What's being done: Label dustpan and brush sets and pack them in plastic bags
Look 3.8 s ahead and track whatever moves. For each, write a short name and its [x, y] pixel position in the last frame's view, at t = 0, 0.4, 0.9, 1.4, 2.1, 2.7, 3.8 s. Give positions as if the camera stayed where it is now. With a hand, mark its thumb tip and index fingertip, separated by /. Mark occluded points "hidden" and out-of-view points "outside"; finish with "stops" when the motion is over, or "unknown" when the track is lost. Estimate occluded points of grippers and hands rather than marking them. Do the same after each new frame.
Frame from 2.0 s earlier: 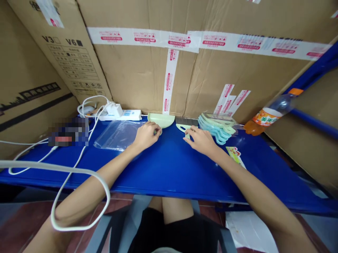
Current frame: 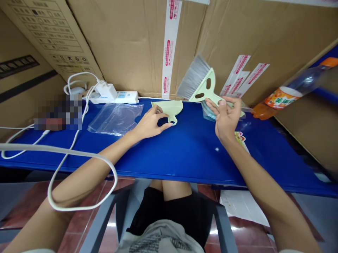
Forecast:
light green dustpan: [169, 109] [170, 110] [178, 114] [176, 118] [173, 119] [185, 129] [181, 130]
light green hand brush with grey bristles: [203, 86] [192, 104] [196, 112] [194, 121] [193, 124] [211, 111] [194, 125]
left hand: [171, 124]/[170, 118] [169, 126]/[163, 126] [164, 117]/[162, 118] [159, 117]/[157, 118] [158, 120]/[156, 120] [167, 127]/[166, 122] [163, 128]/[165, 124]
right hand: [224, 97]/[222, 98] [214, 100]/[207, 100] [215, 106]/[212, 108] [213, 116]/[208, 116] [211, 116]/[210, 116] [247, 92]/[241, 90] [197, 132]/[192, 104]

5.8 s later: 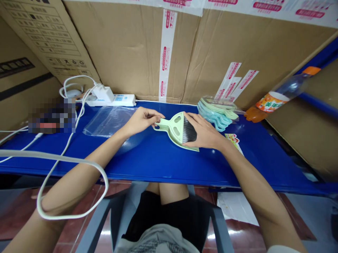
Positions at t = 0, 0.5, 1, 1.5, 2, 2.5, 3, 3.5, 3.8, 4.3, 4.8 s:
light green dustpan: [178, 136] [179, 135] [179, 135] [177, 136] [174, 130] [171, 123] [170, 123] [171, 127] [170, 131] stops
light green hand brush with grey bristles: [180, 128] [179, 131] [179, 132] [176, 133] [174, 127] [170, 121] [170, 121] [171, 125] [170, 128] stops
yellow-green printed label card: [234, 145] [234, 145] [234, 145] [234, 145] [234, 145] [234, 145] [234, 145] [234, 145] [234, 145] [237, 149] [241, 152]
left hand: [163, 119]/[165, 119] [160, 122]/[162, 124] [168, 127]/[165, 128] [168, 129]/[165, 128] [164, 122]/[161, 120] [160, 117]/[157, 116] [161, 118]/[157, 117] [163, 120]/[159, 120] [158, 123]/[157, 124] [175, 139]/[179, 133] [168, 135]/[175, 137]
right hand: [183, 143]/[182, 110] [184, 145]/[180, 121] [182, 147]/[179, 125] [179, 148]/[176, 127] [180, 142]/[178, 120] [191, 126]/[187, 114] [184, 136]/[183, 117] [184, 132]/[183, 136] [193, 127]/[192, 131] [231, 141]/[239, 137] [234, 140]/[239, 140]

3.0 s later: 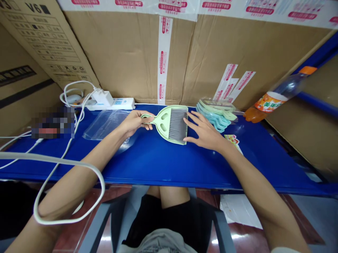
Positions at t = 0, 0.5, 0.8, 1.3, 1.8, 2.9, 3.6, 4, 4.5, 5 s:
light green dustpan: [168, 126] [170, 130] [169, 133] [170, 134] [170, 134] [169, 141] [171, 144] [170, 147] stops
light green hand brush with grey bristles: [168, 124] [170, 127] [169, 131] [170, 132] [169, 132] [168, 138] [171, 142] [170, 145] [172, 147] [173, 147]
yellow-green printed label card: [234, 143] [234, 143] [234, 143] [236, 150] [238, 154] [192, 130] [197, 122] [198, 119] [202, 120] [197, 122]
left hand: [160, 121]/[156, 119] [161, 123]/[157, 122] [156, 126]/[156, 126] [174, 141]/[178, 135] [167, 137]/[174, 139] [164, 133]/[167, 130] [166, 138]/[167, 129] [174, 134]/[176, 130] [182, 143]/[181, 134] [179, 142]/[180, 133]
right hand: [183, 138]/[182, 119] [183, 134]/[181, 138] [191, 129]/[191, 132] [231, 142]/[238, 138] [233, 142]/[238, 142] [192, 127]/[193, 116] [199, 121]/[201, 116] [200, 121]/[197, 114] [199, 122]/[195, 117] [197, 124]/[193, 119]

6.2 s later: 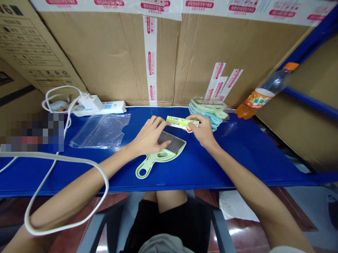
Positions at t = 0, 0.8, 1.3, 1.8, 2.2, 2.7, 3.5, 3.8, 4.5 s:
yellow-green printed label card: [182, 124] [181, 124] [181, 124] [180, 125] [177, 127] [177, 129] [172, 142] [170, 140] [168, 142]
left hand: [169, 140]/[169, 127] [167, 141]/[165, 135] [170, 142]/[163, 137] [164, 139]/[164, 138] [166, 137]/[167, 131] [168, 137]/[163, 140] [165, 135]/[166, 131] [158, 132]/[161, 121] [161, 139]/[165, 139]
right hand: [189, 124]/[186, 120] [190, 124]/[185, 120] [190, 124]/[185, 121] [189, 124]/[184, 121] [185, 127]/[181, 123] [184, 129]/[179, 125] [176, 141]/[170, 135] [172, 145]/[167, 132] [173, 145]/[165, 140]

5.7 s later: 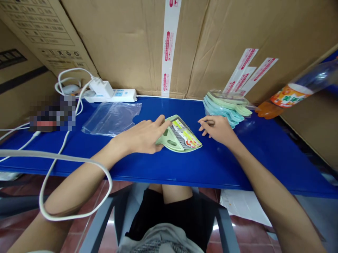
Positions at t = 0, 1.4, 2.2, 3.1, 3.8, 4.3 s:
light green dustpan: [177, 136] [188, 126] [198, 115] [193, 131] [193, 118] [190, 120]
light green hand brush with grey bristles: [176, 136] [186, 125] [197, 114] [192, 131] [193, 117] [190, 119]
yellow-green printed label card: [185, 134] [199, 128] [210, 118] [203, 132] [207, 121] [205, 123]
clear plastic bag: [112, 119] [112, 119] [139, 131] [163, 131] [180, 120] [183, 121]
left hand: [162, 144]/[169, 130] [171, 132]/[176, 104] [137, 118]/[145, 106] [170, 134]/[182, 141] [153, 100]/[152, 96] [171, 112]/[171, 112]
right hand: [199, 123]/[197, 124] [196, 113]/[198, 119] [217, 103]/[213, 110] [201, 114]/[201, 120] [215, 104]/[211, 110] [211, 107]/[208, 111]

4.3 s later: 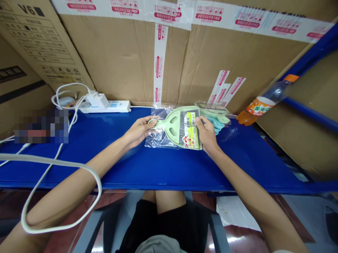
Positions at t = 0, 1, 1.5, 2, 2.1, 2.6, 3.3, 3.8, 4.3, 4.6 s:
light green dustpan: [178, 127] [174, 122] [174, 123] [173, 125] [174, 126] [175, 127] [171, 120] [173, 123] stops
light green hand brush with grey bristles: [178, 126] [173, 122] [173, 123] [173, 125] [174, 125] [174, 126] [170, 119] [172, 122] stops
yellow-green printed label card: [191, 130] [193, 124] [188, 125] [187, 128] [186, 128] [184, 129] [179, 121] [182, 126] stops
clear plastic bag: [169, 128] [172, 124] [173, 125] [173, 126] [174, 127] [175, 128] [176, 121] [178, 125] stops
left hand: [161, 121]/[161, 121] [152, 114]/[152, 121] [151, 113]/[151, 119] [151, 113]/[151, 119] [152, 114]/[152, 120] [153, 114]/[152, 121] [147, 109]/[149, 116] [151, 110]/[150, 118] stops
right hand: [194, 116]/[193, 120] [197, 113]/[190, 117] [186, 124]/[193, 108] [185, 128]/[185, 114] [184, 128]/[185, 115] [183, 129]/[183, 115] [198, 115]/[202, 102] [193, 116]/[194, 123] [192, 120]/[192, 122] [189, 122]/[197, 118]

